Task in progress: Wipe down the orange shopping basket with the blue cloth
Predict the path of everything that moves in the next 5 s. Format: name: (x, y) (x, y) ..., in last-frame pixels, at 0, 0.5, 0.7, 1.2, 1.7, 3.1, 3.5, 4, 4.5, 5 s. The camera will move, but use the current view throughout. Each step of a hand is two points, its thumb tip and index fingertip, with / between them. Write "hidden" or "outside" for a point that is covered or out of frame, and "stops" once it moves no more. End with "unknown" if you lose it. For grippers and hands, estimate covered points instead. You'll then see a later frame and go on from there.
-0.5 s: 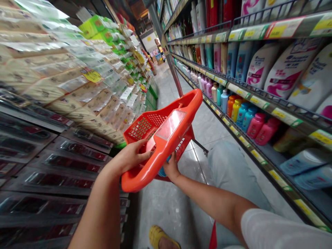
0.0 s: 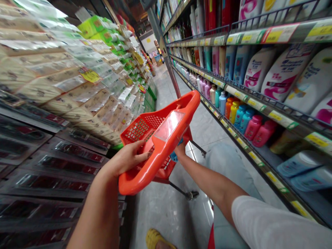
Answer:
orange wheeled shopping basket: (159, 140) (159, 139) (155, 140) (134, 150) (117, 164) (98, 190) (110, 195) (116, 187) (119, 191) (120, 181)
blue cloth: (175, 154) (172, 161) (184, 152) (154, 163) (142, 191) (156, 186) (159, 171) (157, 151) (155, 153) (151, 162)
left hand: (154, 155)/(152, 153) (155, 154)/(153, 152) (153, 155)/(152, 154) (121, 169)/(138, 167) (112, 206)/(129, 215) (116, 210)/(135, 203) outside/(101, 236) (89, 240)/(98, 231) outside (130, 187)/(129, 182)
right hand: (174, 139)/(176, 135) (170, 151)/(172, 144) (182, 147)/(182, 142) (165, 164)/(152, 160) (158, 183)/(142, 180) (160, 191)/(145, 188) (163, 172)/(156, 166) (161, 156)/(152, 152) (158, 158)/(152, 155) (161, 165)/(150, 159)

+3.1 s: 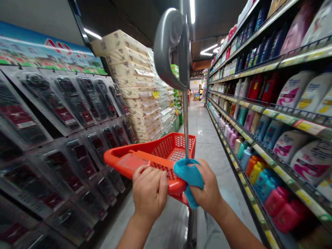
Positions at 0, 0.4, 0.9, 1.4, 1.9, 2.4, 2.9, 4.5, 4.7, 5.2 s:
orange wheeled shopping basket: (158, 158) (159, 166) (161, 164) (153, 171) (150, 167) (148, 165) (148, 165) (151, 170) (149, 175) (151, 172)
blue cloth: (188, 176) (182, 175) (181, 161) (177, 162) (172, 168) (170, 171) (182, 169) hidden (195, 177) (194, 199)
left hand: (165, 173)/(170, 180) (132, 183)/(143, 186) (139, 183)/(144, 183) (105, 177)/(106, 173) (155, 174)/(153, 172) (159, 170)/(153, 176) (162, 171)/(155, 175) (158, 177)/(148, 183) (153, 184)/(142, 192) (166, 195)/(165, 201)
right hand: (188, 182)/(182, 173) (184, 177)/(182, 169) (182, 167)/(177, 160) (178, 168)/(174, 162) (177, 175)/(172, 165) (178, 178)/(172, 165) (184, 177)/(183, 163) unknown

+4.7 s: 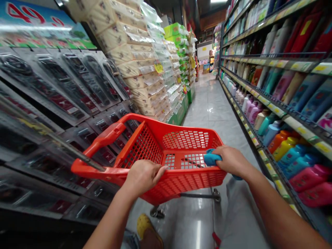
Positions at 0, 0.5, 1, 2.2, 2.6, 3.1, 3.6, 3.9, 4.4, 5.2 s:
orange wheeled shopping basket: (162, 159) (164, 157) (161, 155) hidden (148, 156) (148, 146) (149, 146) (151, 143) (156, 141) (159, 140)
blue cloth: (213, 158) (213, 180) (207, 182) (181, 135) (148, 123) (151, 134) (137, 142) (153, 134) (150, 134) (144, 147)
left hand: (167, 168)/(158, 175) (183, 179)/(183, 184) (192, 203)/(191, 216) unknown
right hand: (219, 160)/(215, 162) (223, 186)/(213, 182) (213, 186)/(204, 180) (183, 137)/(180, 137) (149, 126)/(147, 119) (149, 139)/(149, 134) (140, 147)/(137, 141) (150, 138)/(152, 132) (152, 138)/(151, 132) (150, 149)/(147, 146)

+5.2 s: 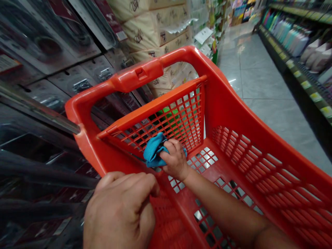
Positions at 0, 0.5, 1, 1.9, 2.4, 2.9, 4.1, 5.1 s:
orange wheeled shopping basket: (200, 159) (194, 159) (193, 159) (192, 159) (191, 159) (193, 159) (192, 159) (188, 162)
blue cloth: (155, 150) (156, 145) (165, 141) (185, 132) (187, 129) (178, 136) (188, 134) (185, 146)
left hand: (139, 197)/(153, 199) (142, 195)/(156, 202) (143, 195)/(156, 204) (142, 194)/(158, 201) (142, 191)/(157, 198) stops
right hand: (165, 154)/(160, 149) (157, 159)/(155, 155) (159, 149)/(164, 136) (185, 135)/(183, 128) (180, 132)/(188, 124) (178, 137)/(178, 133) (184, 134)/(185, 131) (186, 148)/(186, 143)

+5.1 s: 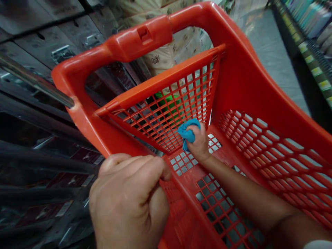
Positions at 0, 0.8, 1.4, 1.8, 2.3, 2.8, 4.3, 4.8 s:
blue cloth: (188, 131) (182, 131) (174, 136) (175, 137) (189, 129) (200, 124) (176, 136) (179, 136)
left hand: (147, 176)/(167, 184) (153, 174)/(167, 180) (154, 173)/(168, 178) (153, 172)/(169, 174) stops
right hand: (189, 133)/(189, 128) (182, 134)/(181, 127) (176, 139)/(172, 135) (175, 141)/(172, 137) (190, 131)/(190, 126) (198, 127)/(199, 121) (177, 140)/(176, 136) (178, 139)/(178, 135)

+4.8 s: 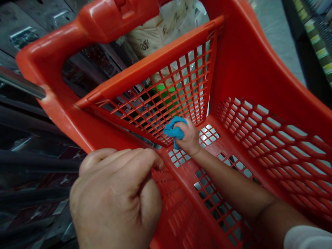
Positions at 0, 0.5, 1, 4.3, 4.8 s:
orange wheeled shopping basket: (195, 137) (195, 136) (198, 136) (188, 179) (188, 179)
blue cloth: (174, 129) (179, 128) (165, 137) outside outside
right hand: (173, 132)/(173, 129) (174, 132)/(174, 127) (168, 139)/(167, 134) outside outside

